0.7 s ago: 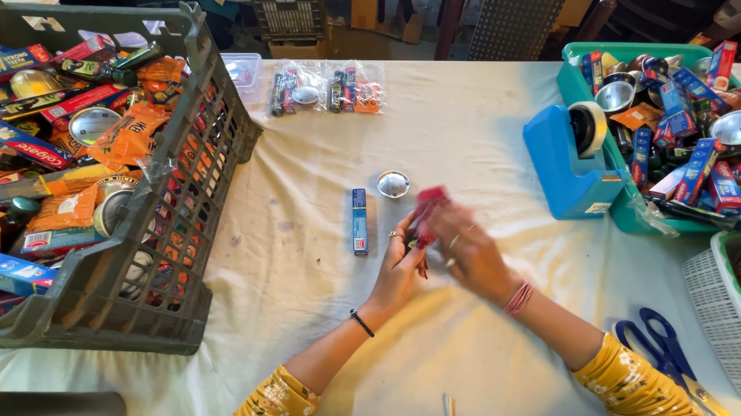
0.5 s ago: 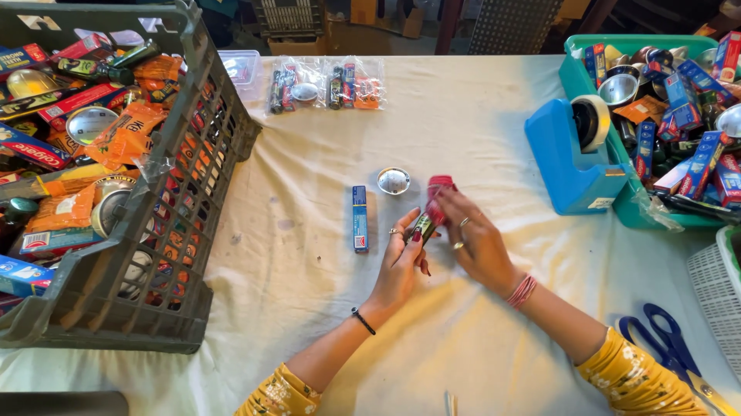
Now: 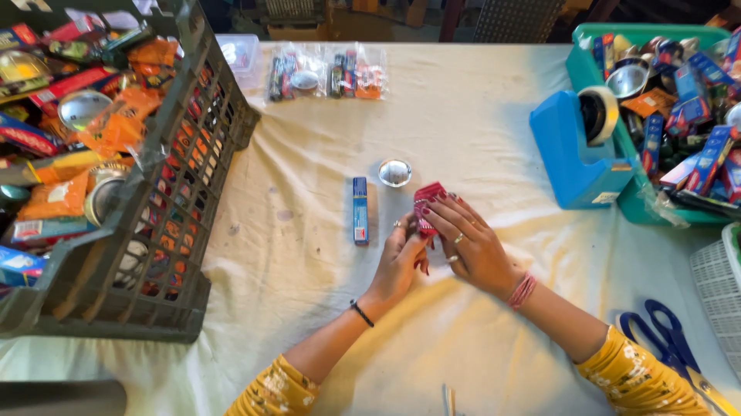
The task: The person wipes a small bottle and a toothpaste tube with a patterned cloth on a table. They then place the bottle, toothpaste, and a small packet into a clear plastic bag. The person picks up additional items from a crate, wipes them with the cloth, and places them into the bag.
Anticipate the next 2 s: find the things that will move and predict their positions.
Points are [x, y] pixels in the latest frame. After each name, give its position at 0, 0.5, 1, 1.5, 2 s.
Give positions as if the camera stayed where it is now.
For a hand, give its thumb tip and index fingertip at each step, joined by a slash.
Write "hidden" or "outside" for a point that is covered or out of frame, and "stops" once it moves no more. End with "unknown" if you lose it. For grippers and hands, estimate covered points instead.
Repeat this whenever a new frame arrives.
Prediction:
small dark green bottle: [419, 232] [426, 229] [448, 230] [442, 236] [443, 228]
red patterned cloth: [428, 207] [438, 203] [458, 201] [455, 199] [459, 210]
left hand: [422, 233]/[429, 213] [419, 232]/[430, 215] [452, 255]/[446, 216] [455, 267]/[437, 207] [463, 269]/[435, 210]
right hand: [452, 231]/[433, 202] [454, 225]/[441, 195] [472, 202]/[460, 195] [466, 209]/[453, 205] [469, 220]/[460, 233]

